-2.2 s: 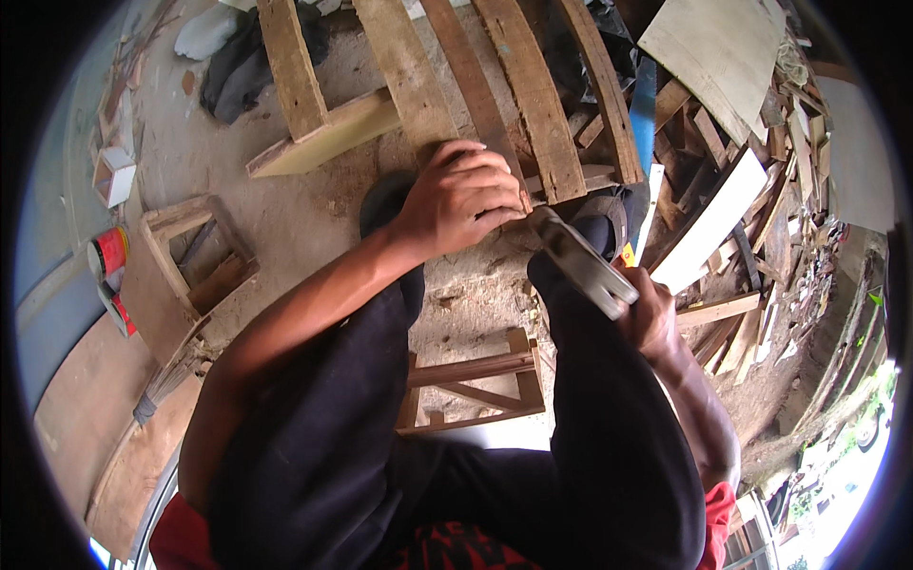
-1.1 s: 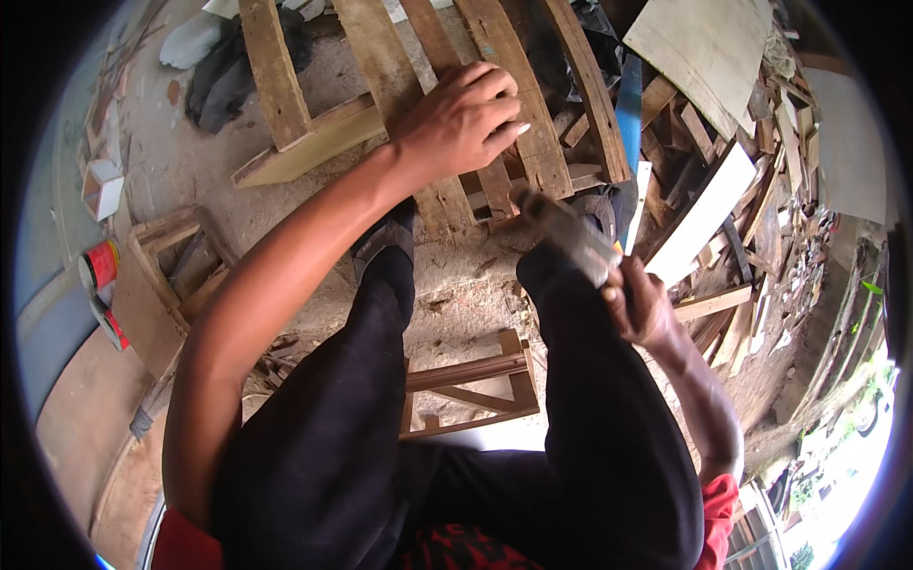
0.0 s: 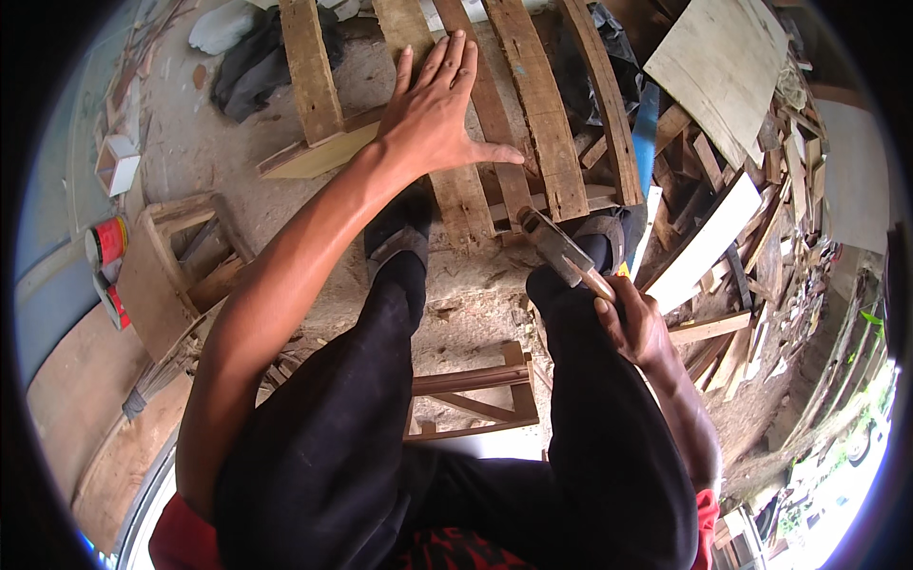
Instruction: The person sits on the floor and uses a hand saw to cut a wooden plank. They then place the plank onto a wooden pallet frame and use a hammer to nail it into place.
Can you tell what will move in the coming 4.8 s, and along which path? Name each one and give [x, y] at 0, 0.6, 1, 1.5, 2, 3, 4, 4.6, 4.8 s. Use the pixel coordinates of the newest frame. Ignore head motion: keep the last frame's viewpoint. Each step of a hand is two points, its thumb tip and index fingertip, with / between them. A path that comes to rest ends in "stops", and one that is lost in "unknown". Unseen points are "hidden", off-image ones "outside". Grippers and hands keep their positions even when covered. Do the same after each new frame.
claw hammer with wooden handle: [568, 255] [563, 250] [570, 249] [582, 290] [578, 278] [616, 298] [569, 256] [607, 237] [570, 261]
right hand: [597, 301]/[605, 283] [593, 297]/[601, 279] [599, 298]/[604, 280] [617, 318]/[618, 297] [615, 310]/[615, 297] [630, 336]/[630, 301] [612, 314]/[626, 307] [629, 316]/[636, 301] [615, 316]/[626, 296]

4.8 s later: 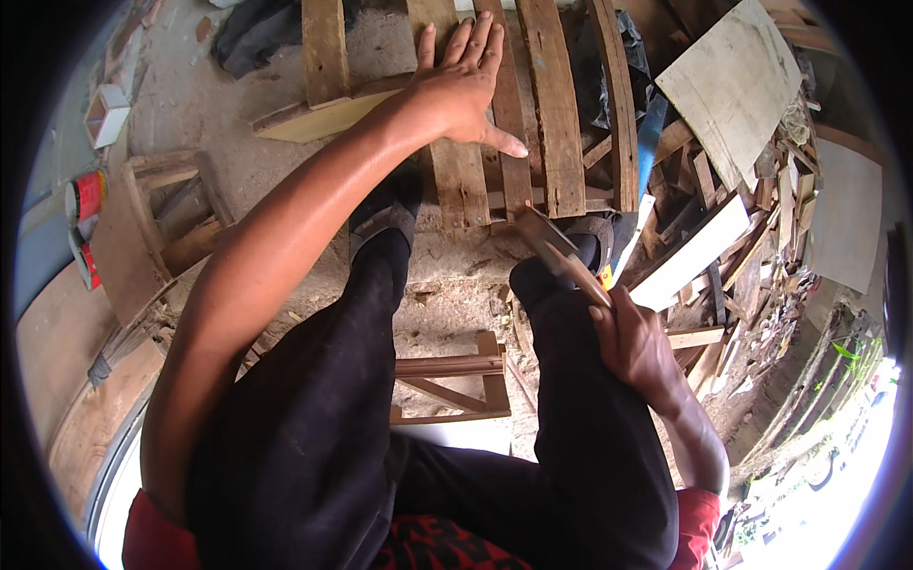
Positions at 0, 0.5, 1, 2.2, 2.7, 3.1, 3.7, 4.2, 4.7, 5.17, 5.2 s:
claw hammer with wooden handle: [562, 256] [566, 261] [580, 257] [636, 223] [599, 232] [592, 232] [582, 236] [555, 216] [561, 224] [562, 238] [555, 235]
right hand: [603, 316]/[613, 298] [598, 318]/[610, 301] [603, 312]/[615, 310] [623, 326]/[630, 307] [620, 297]/[621, 307] [610, 296]/[604, 312] [597, 299]/[600, 312] [615, 283]/[623, 271] [619, 285]/[632, 271] [615, 301]/[625, 291] [613, 300]/[624, 289]

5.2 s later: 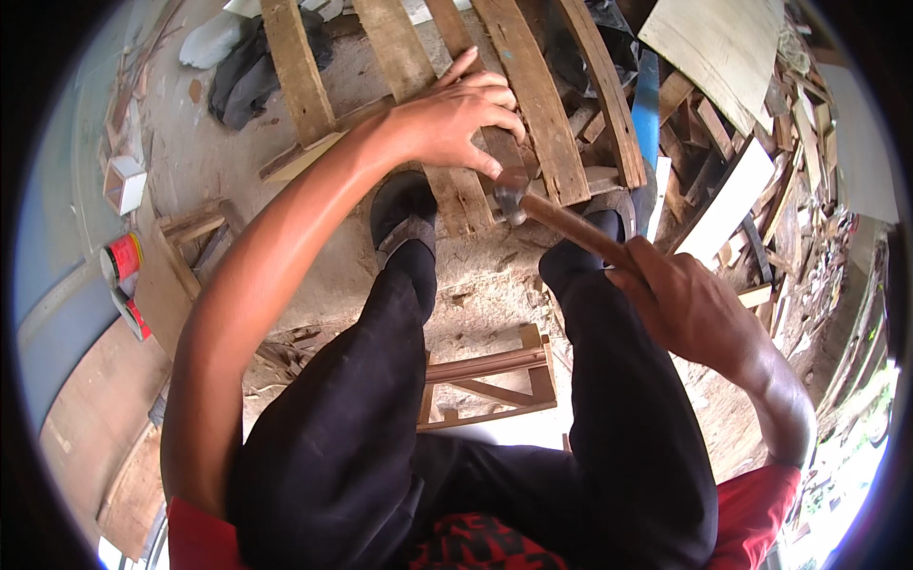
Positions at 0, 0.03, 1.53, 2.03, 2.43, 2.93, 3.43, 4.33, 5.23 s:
claw hammer with wooden handle: [559, 219] [551, 217] [606, 243] [592, 284] [585, 288] [586, 269] [616, 218] [597, 226] [593, 230]
left hand: [492, 164]/[516, 135] [489, 168]/[513, 135] [492, 185]/[517, 144] stops
right hand: [626, 274]/[636, 261] [624, 272]/[635, 259] [625, 293]/[637, 269] [629, 284]/[653, 242] [623, 276]/[653, 239] [625, 277]/[653, 237] [647, 264]/[639, 261] [631, 272]/[630, 271] [631, 277]/[627, 276]

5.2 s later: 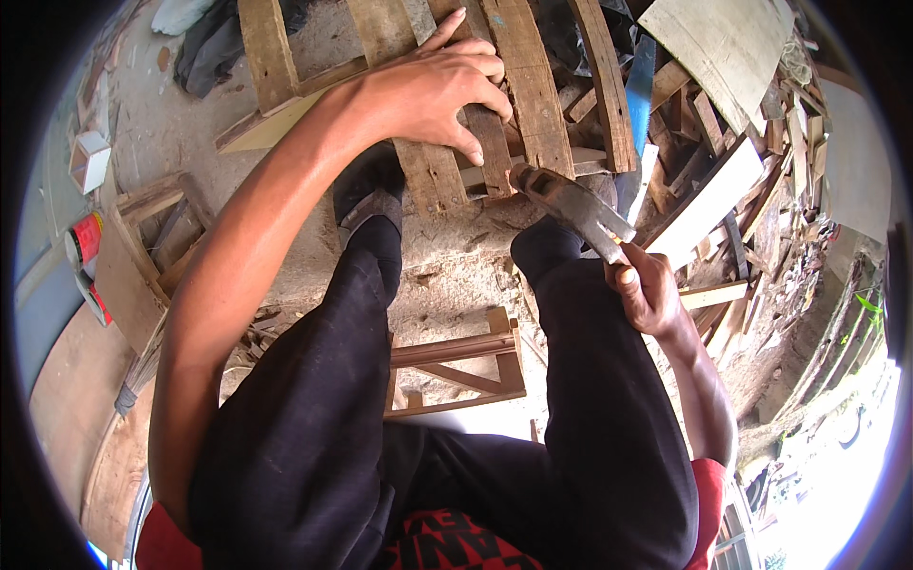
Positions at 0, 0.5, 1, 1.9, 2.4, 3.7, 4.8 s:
claw hammer with wooden handle: [581, 217] [565, 228] [584, 241] [602, 289] [566, 235] [574, 238] [562, 242]
right hand: [619, 271]/[612, 268] [609, 278]/[612, 265] [614, 280]/[620, 274] [606, 294]/[610, 283] [603, 277]/[612, 268] [602, 290]/[613, 280] [600, 276]/[609, 263]

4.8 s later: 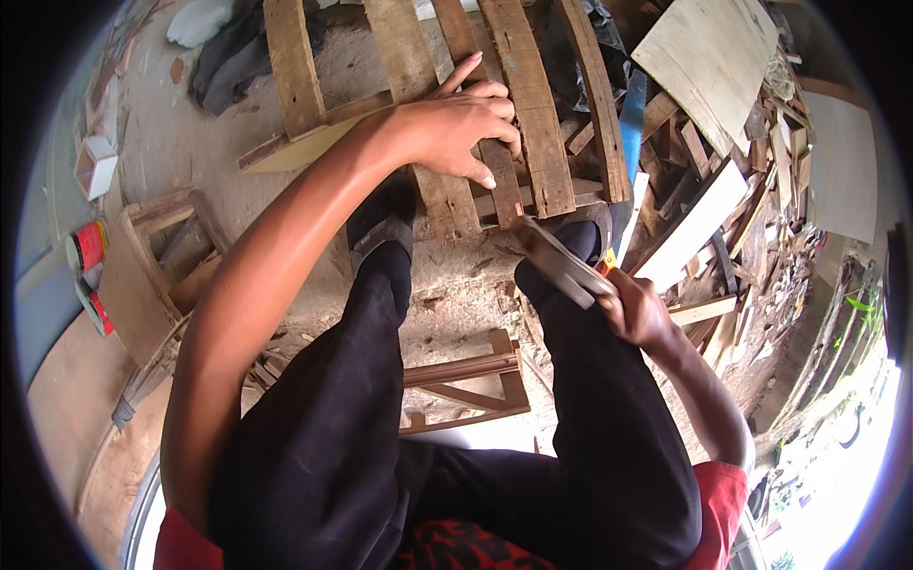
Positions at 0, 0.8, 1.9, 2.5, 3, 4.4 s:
claw hammer with wooden handle: [562, 265] [659, 180] hidden hidden hidden hidden
left hand: [480, 184]/[509, 152] [474, 184]/[497, 139] [447, 45]/[455, 14] unknown
right hand: [597, 295]/[604, 284] [650, 219]/[642, 235] [595, 71]/[591, 65] [591, 68]/[573, 52] [591, 73]/[573, 54] [637, 98]/[636, 93]

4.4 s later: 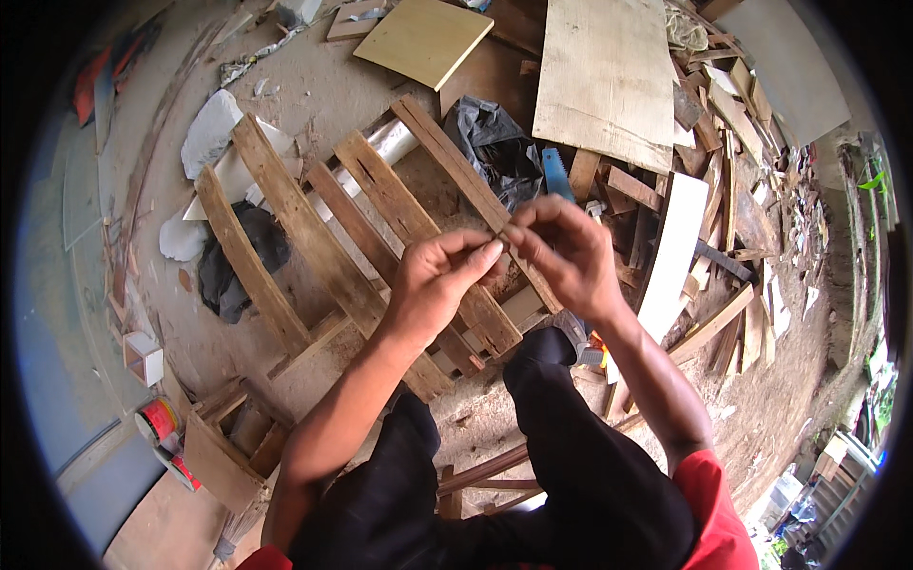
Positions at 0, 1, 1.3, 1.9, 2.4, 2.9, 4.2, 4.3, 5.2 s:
left hand: [497, 251]/[508, 251] [451, 254]/[450, 227] [458, 252]/[456, 227] [460, 251]/[458, 229] [461, 252]/[459, 230] [463, 252]/[460, 230] [458, 253]/[458, 230] stops
right hand: [515, 237]/[516, 228] [529, 189]/[527, 181] [508, 161]/[511, 160] [500, 162]/[500, 162] [511, 169]/[512, 165] [512, 163]/[511, 161] [538, 156]/[539, 156] [544, 152]/[543, 150] [528, 147]/[528, 149]

